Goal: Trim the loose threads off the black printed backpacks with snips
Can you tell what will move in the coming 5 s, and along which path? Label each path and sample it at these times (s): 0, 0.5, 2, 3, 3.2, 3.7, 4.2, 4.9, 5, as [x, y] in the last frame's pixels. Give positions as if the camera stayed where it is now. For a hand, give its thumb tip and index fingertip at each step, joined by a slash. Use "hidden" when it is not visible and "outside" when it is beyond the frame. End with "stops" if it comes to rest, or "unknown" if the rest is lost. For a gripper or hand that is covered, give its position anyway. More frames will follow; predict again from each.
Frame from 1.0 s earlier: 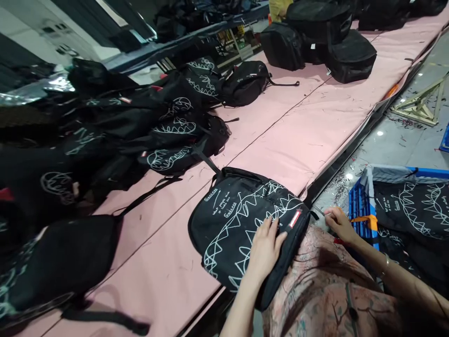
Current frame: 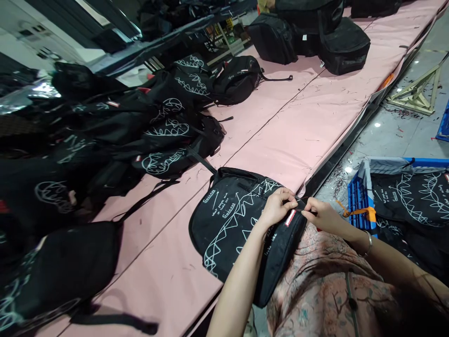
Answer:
black backpack with white print: [242, 229] [242, 231] [244, 231] [247, 235] [240, 228] [219, 234] [240, 221] [234, 228] [238, 239]
thread snips with red ribbon: [307, 211] [312, 227] [302, 200] [292, 219] [312, 204] [316, 199] [319, 193] [289, 222] [271, 234]
left hand: [296, 204]/[295, 204] [280, 234]/[281, 220] [281, 257]/[275, 238] [272, 263]/[272, 242] [250, 262]/[258, 237] [169, 286]/[175, 265] [221, 288]/[234, 278] [223, 258]/[223, 250] [226, 277]/[228, 261]
right hand: [304, 211]/[307, 213] [313, 234]/[313, 228] [301, 206]/[301, 203] [292, 218]/[292, 216] [314, 206]/[311, 202] unknown

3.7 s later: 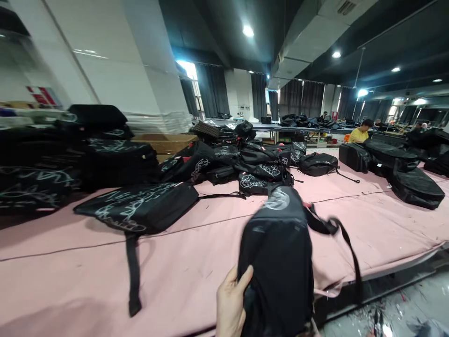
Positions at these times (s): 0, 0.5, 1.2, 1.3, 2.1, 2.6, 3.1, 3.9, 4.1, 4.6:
black backpack with white print: [277, 262] [293, 264] [293, 265] [295, 277] [289, 276] [289, 274] [288, 275] [290, 276] [291, 275] [287, 277]
thread snips with red ribbon: [365, 308] [370, 304] [335, 304] [318, 300] [281, 295] [282, 310] [281, 305] [287, 282] [278, 274] [273, 290]
left hand: [253, 268]/[254, 258] [248, 318]/[253, 323] [275, 284]/[275, 277] [272, 303]/[275, 292] [258, 306]/[262, 311] [261, 309]/[265, 312] [263, 306]/[263, 310] [274, 311]/[264, 292] [266, 306]/[260, 292] [252, 303]/[259, 297]

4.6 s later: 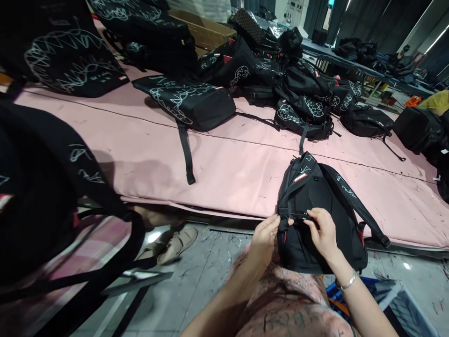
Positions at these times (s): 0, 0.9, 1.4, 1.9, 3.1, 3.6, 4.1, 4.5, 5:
black backpack with white print: [320, 213] [320, 214] [322, 216] [326, 219] [334, 218] [334, 219] [333, 219] [333, 221] [330, 223]
thread snips with red ribbon: [302, 216] [301, 211] [304, 214] [311, 230] [314, 230] [307, 231] [306, 236] [333, 215] [333, 210]
left hand: [285, 218]/[290, 216] [286, 220]/[291, 220] [273, 250]/[280, 236] [226, 236]/[230, 207] [286, 240]/[288, 216] [299, 243]/[300, 246] [304, 245]/[305, 248] [241, 226]/[267, 229] [317, 208]/[315, 203]
right hand: [309, 220]/[307, 215] [304, 216]/[303, 213] [304, 204]/[302, 206] [305, 232]/[308, 226] [316, 233]/[311, 228] [314, 234]/[307, 227] [311, 240]/[305, 235] [335, 216]/[328, 215] [332, 210]/[330, 210]

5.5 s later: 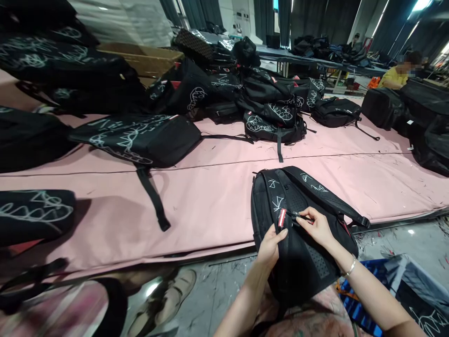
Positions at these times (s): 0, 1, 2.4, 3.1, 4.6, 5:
black backpack with white print: [303, 234] [292, 232] [277, 230] [274, 231] [271, 233] [277, 234]
thread snips with red ribbon: [300, 216] [283, 205] [269, 207] [264, 202] [269, 207] [283, 214]
left hand: [288, 231]/[286, 221] [264, 240]/[268, 233] [261, 237]/[262, 233] [255, 233]/[261, 225] [261, 230]/[267, 219] [276, 223]/[277, 213]
right hand: [299, 219]/[300, 218] [285, 209]/[284, 205] [269, 215]/[269, 212] [266, 206]/[264, 201] [270, 206]/[267, 204] [292, 214]/[287, 209]

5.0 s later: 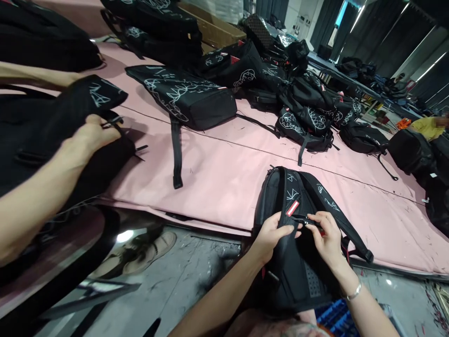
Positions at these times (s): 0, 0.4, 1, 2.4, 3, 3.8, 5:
black backpack with white print: [300, 239] [304, 242] [307, 243] [305, 236] [310, 236] [312, 239] [308, 237]
thread snips with red ribbon: [304, 221] [307, 224] [309, 225] [333, 285] [339, 262] [344, 260] [330, 258]
left hand: [298, 227]/[297, 217] [305, 230]/[302, 221] [311, 232]/[306, 221] [321, 258]/[322, 251] [314, 253]/[312, 256] [316, 246]/[313, 251] [319, 248]/[304, 249]
right hand: [312, 224]/[309, 217] [313, 227]/[309, 221] [314, 228]/[310, 221] [319, 286]/[315, 273] [348, 268]/[345, 262] [344, 267]/[340, 254] [336, 263]/[333, 255]

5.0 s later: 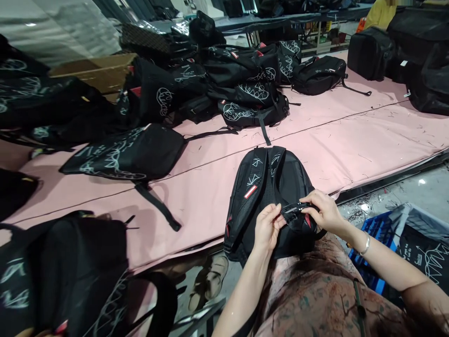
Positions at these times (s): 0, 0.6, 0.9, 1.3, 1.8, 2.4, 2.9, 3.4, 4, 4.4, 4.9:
black backpack with white print: [272, 203] [271, 203] [270, 203] [271, 203] [273, 202] [273, 203] [271, 202] [268, 209] [248, 217] [254, 213] [260, 210]
thread snips with red ribbon: [297, 207] [295, 209] [303, 228] [306, 214] [303, 221] [308, 234] [307, 230] [326, 212] [293, 239] [300, 227] [270, 240]
left hand: [282, 206]/[275, 214] [282, 207]/[275, 215] [272, 200]/[268, 207] [272, 198]/[271, 203] [287, 221]/[283, 213] [287, 216]/[282, 226] [293, 222]/[292, 226] [223, 246]/[219, 244] outside unknown
right hand: [304, 207]/[301, 203] [303, 206]/[301, 204] [295, 221]/[300, 225] [297, 215]/[295, 211] [291, 218]/[289, 218] [300, 224]/[295, 226] [297, 224]/[295, 227] [319, 214]/[316, 207] [280, 239]/[281, 245] [289, 236]/[288, 231] [274, 241]/[269, 240]

